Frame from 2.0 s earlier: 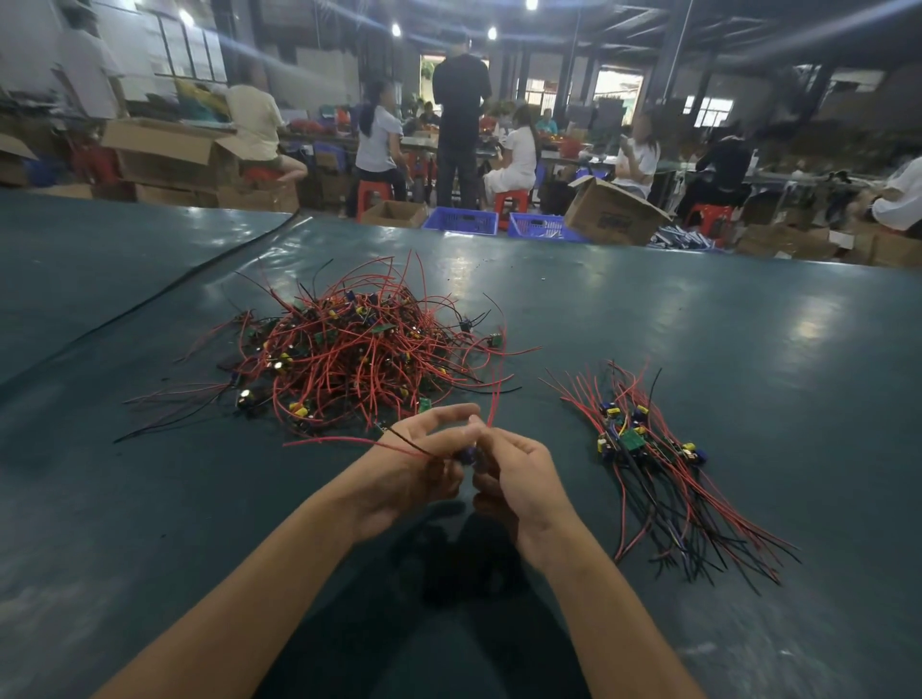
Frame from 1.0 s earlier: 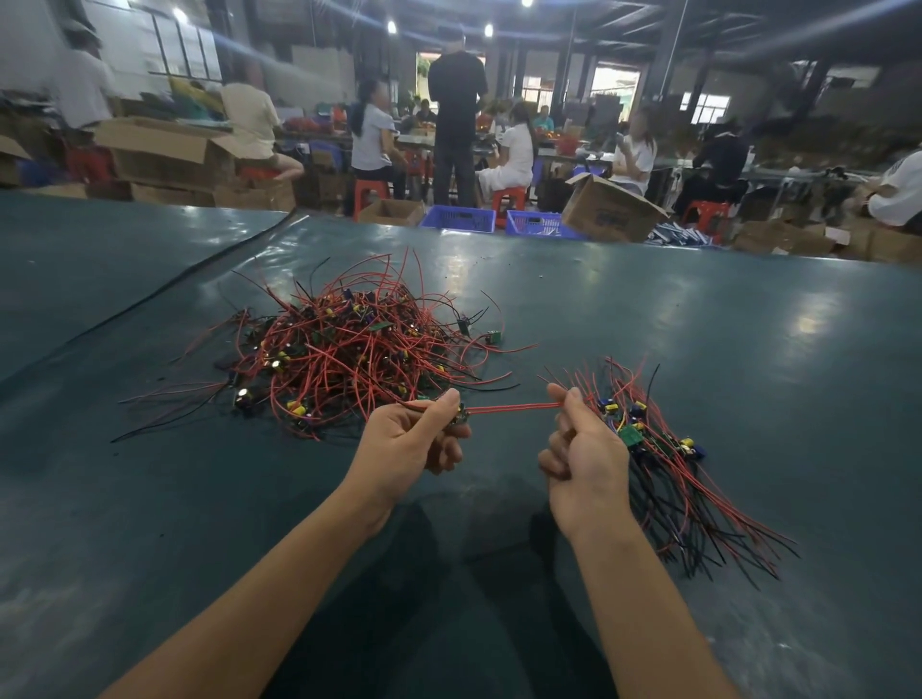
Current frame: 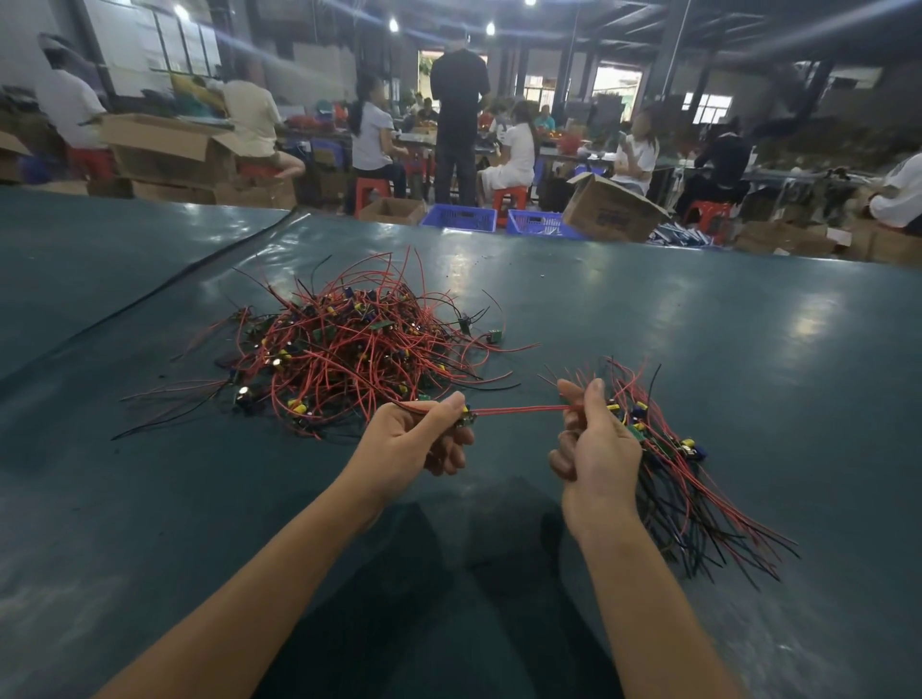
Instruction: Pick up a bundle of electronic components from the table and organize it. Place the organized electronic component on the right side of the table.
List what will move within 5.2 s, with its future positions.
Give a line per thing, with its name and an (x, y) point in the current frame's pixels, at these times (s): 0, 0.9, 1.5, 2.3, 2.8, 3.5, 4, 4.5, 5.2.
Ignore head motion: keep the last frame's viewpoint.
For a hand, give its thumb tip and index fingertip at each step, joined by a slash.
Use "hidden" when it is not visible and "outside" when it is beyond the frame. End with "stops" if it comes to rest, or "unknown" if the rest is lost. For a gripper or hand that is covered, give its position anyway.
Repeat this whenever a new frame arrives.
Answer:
small circuit board with red and black wires: (465, 415) (600, 429) hidden hidden hidden hidden hidden hidden hidden
small circuit board with red and black wires: hidden hidden (399, 423) (474, 414) (493, 417) (456, 410) (465, 411) (478, 425) (464, 424)
left hand: (465, 390)/(476, 442) (436, 422)/(435, 382) (412, 427)/(408, 407) (472, 421)/(473, 409) (480, 429)/(460, 434) (444, 397)/(457, 408) (422, 384)/(434, 408) (484, 407)/(492, 447) (472, 398)/(477, 451)
right hand: (589, 379)/(554, 386) (578, 414)/(578, 432) (492, 441)/(494, 434) (507, 390)/(502, 436) (514, 385)/(498, 393) (508, 389)/(498, 412) (523, 388)/(512, 405) (480, 398)/(473, 426) (571, 391)/(547, 394)

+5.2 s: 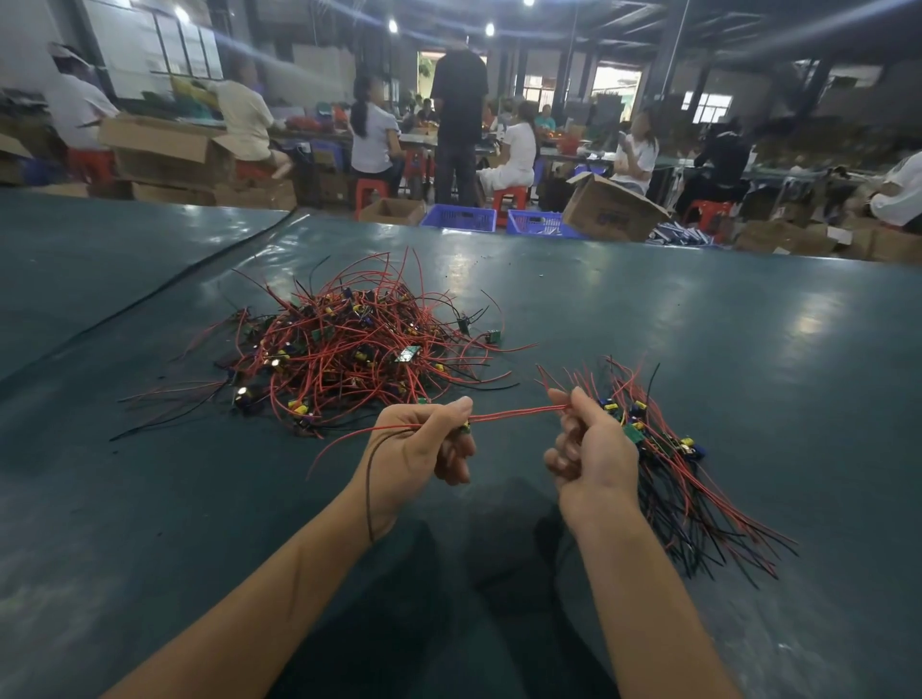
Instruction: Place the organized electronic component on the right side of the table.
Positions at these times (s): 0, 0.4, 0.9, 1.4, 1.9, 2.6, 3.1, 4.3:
small circuit board with red and black wires: (462, 425) (474, 420) (481, 437) (444, 400) (414, 381) (461, 432) (473, 398) (488, 443)
left hand: (470, 399)/(475, 452) (476, 397)/(492, 447) (493, 411)/(486, 473) (455, 385)/(471, 420) (418, 369)/(433, 384) (479, 397)/(494, 433) (483, 460)/(504, 427) (497, 427)/(489, 478)
right hand: (569, 391)/(545, 395) (481, 396)/(466, 415) (557, 390)/(534, 400) (573, 375)/(545, 389) (545, 382)/(535, 385) (465, 400)/(454, 422) (496, 389)/(492, 409) (542, 396)/(521, 408)

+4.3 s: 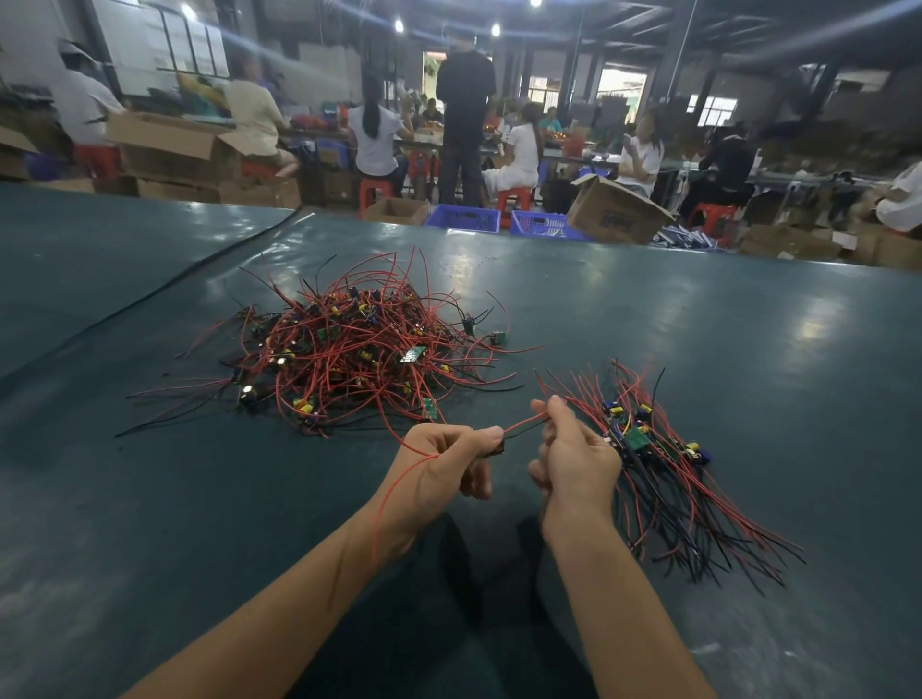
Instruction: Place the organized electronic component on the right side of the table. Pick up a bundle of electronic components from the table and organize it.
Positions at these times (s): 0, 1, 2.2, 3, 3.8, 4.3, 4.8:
small circuit board with red and black wires: (494, 444) (497, 447) (484, 414) (639, 416) stops
small circuit board with red and black wires: hidden hidden hidden (421, 417) (482, 446) (450, 393) (451, 397)
left hand: (503, 428)/(494, 479) (501, 432)/(491, 486) (471, 392)/(503, 462) (443, 414)/(444, 418) (490, 460)/(490, 461) (442, 382)/(478, 417) (453, 397)/(454, 376)
right hand: (547, 398)/(526, 409) (516, 397)/(489, 417) (483, 394)/(479, 421) (592, 399)/(592, 400) (486, 408)/(475, 422) (472, 421)/(460, 406) (477, 407)/(485, 431)

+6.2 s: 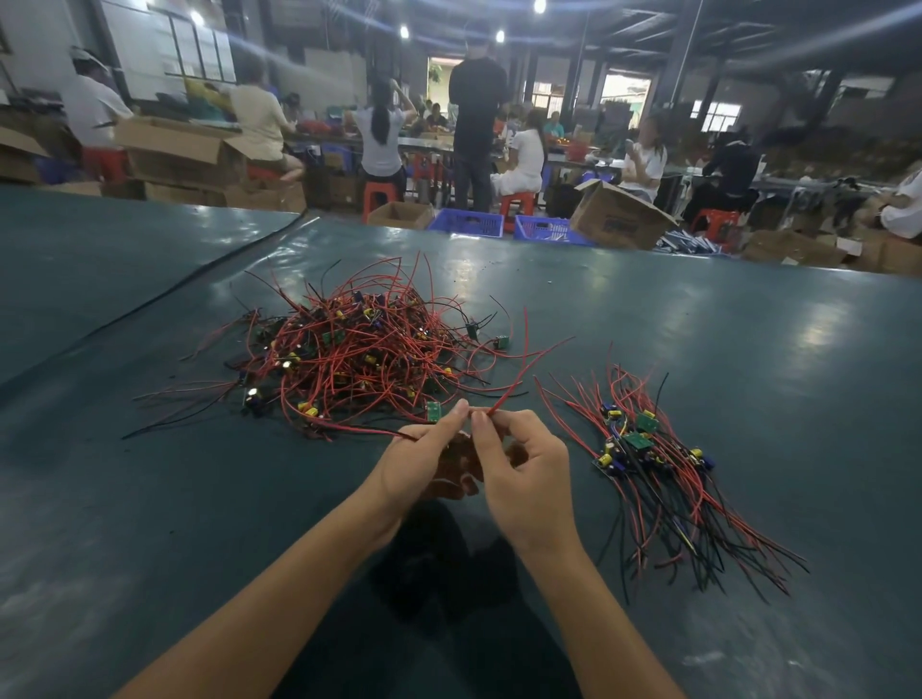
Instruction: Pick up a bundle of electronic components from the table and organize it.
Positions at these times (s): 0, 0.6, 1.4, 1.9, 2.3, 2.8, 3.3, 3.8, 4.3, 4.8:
small circuit board with red and black wires: (465, 427) (487, 443) (489, 459) (444, 407) (433, 384) (487, 430) (484, 421) (475, 422) (488, 432) (467, 420)
left hand: (472, 400)/(499, 447) (495, 437)/(488, 456) (498, 456)/(485, 469) (472, 411)/(472, 411) (436, 389)/(427, 378) (493, 434)/(506, 428) (498, 447)/(493, 436) (469, 395)/(496, 445) (495, 416)/(488, 481) (478, 398)/(461, 467)
right hand: (474, 413)/(464, 418) (537, 401)/(535, 411) (550, 401)/(527, 411) (579, 389)/(555, 396) (575, 383)/(549, 393) (498, 394)/(478, 433) (504, 401)/(495, 424) (487, 399)/(470, 421) (504, 402)/(481, 410) (584, 400)/(562, 400)

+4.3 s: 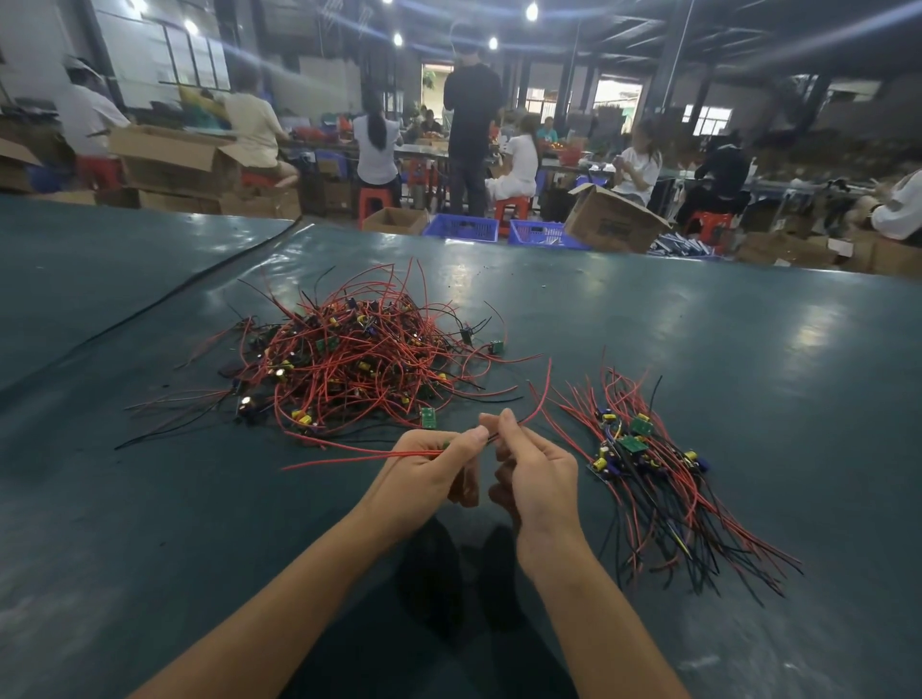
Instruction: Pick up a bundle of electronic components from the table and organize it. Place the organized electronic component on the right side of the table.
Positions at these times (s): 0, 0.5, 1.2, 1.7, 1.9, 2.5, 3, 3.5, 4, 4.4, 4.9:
small circuit board with red and black wires: (480, 438) (459, 426) (470, 435) (488, 429) (567, 412) (606, 417) stops
small circuit board with red and black wires: (428, 418) (428, 418) (428, 418) (428, 418) (428, 418) (428, 418) (465, 426) (492, 442) (496, 465) (499, 454) (484, 430)
left hand: (487, 422)/(481, 487) (469, 404)/(454, 474) (486, 430)/(464, 490) (472, 412)/(484, 457) (440, 417)/(446, 422) (453, 465)/(441, 426) (452, 447)/(465, 441) (477, 457)/(484, 451) (464, 432)/(464, 467) (464, 437)/(472, 449) (468, 406)/(487, 461)
right hand: (497, 408)/(474, 416) (576, 404)/(555, 404) (585, 391)/(561, 399) (518, 397)/(470, 448) (594, 403)/(548, 432) (605, 417)/(591, 419) (535, 410)/(514, 418) (491, 413)/(486, 427) (483, 419)/(470, 439) (499, 414)/(482, 432) (492, 408)/(485, 420)

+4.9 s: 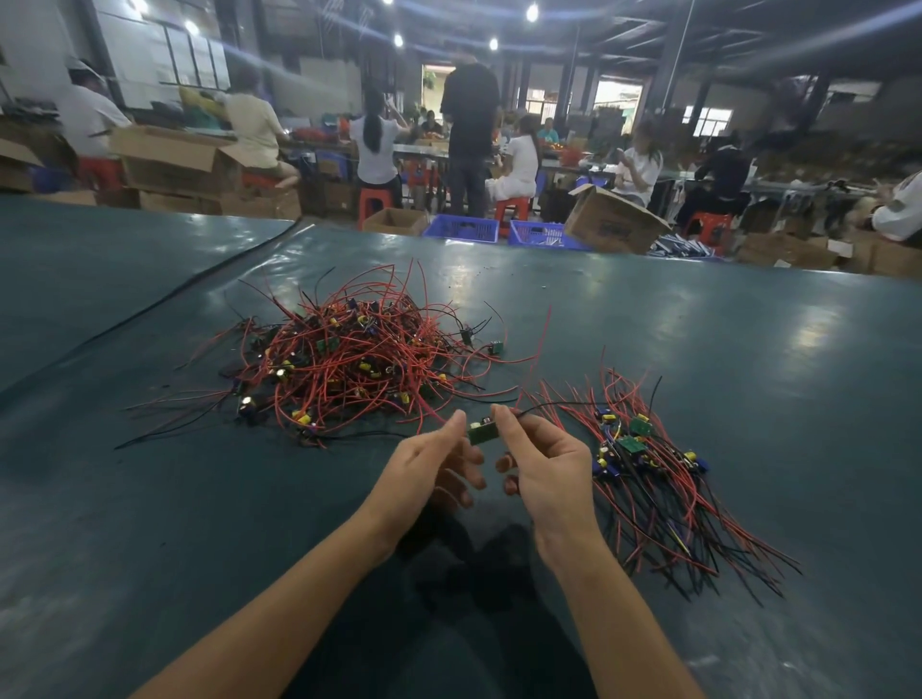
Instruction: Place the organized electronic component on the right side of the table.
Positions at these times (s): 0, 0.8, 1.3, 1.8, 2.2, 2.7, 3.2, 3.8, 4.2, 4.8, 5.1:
small circuit board with red and black wires: (483, 431) (474, 432) (473, 441) (472, 440) (474, 443) (446, 415) (473, 448) (487, 423) (478, 429) (485, 449) (484, 452)
left hand: (467, 407)/(486, 462) (471, 411)/(507, 448) (472, 418)/(477, 486) (485, 419)/(488, 480) (484, 422)/(498, 470) (444, 388)/(465, 430) (486, 418)/(496, 466) (512, 458)/(509, 443) (483, 414)/(505, 447) (493, 441)/(492, 484) (491, 438)/(496, 484)
right hand: (491, 409)/(485, 421) (481, 413)/(471, 430) (555, 405)/(546, 410) (486, 412)/(471, 432) (567, 399)/(545, 407) (582, 387)/(524, 404) (476, 414)/(473, 455) (496, 409)/(494, 421) (484, 408)/(481, 424) (563, 402)/(567, 409) (550, 394)/(531, 409)

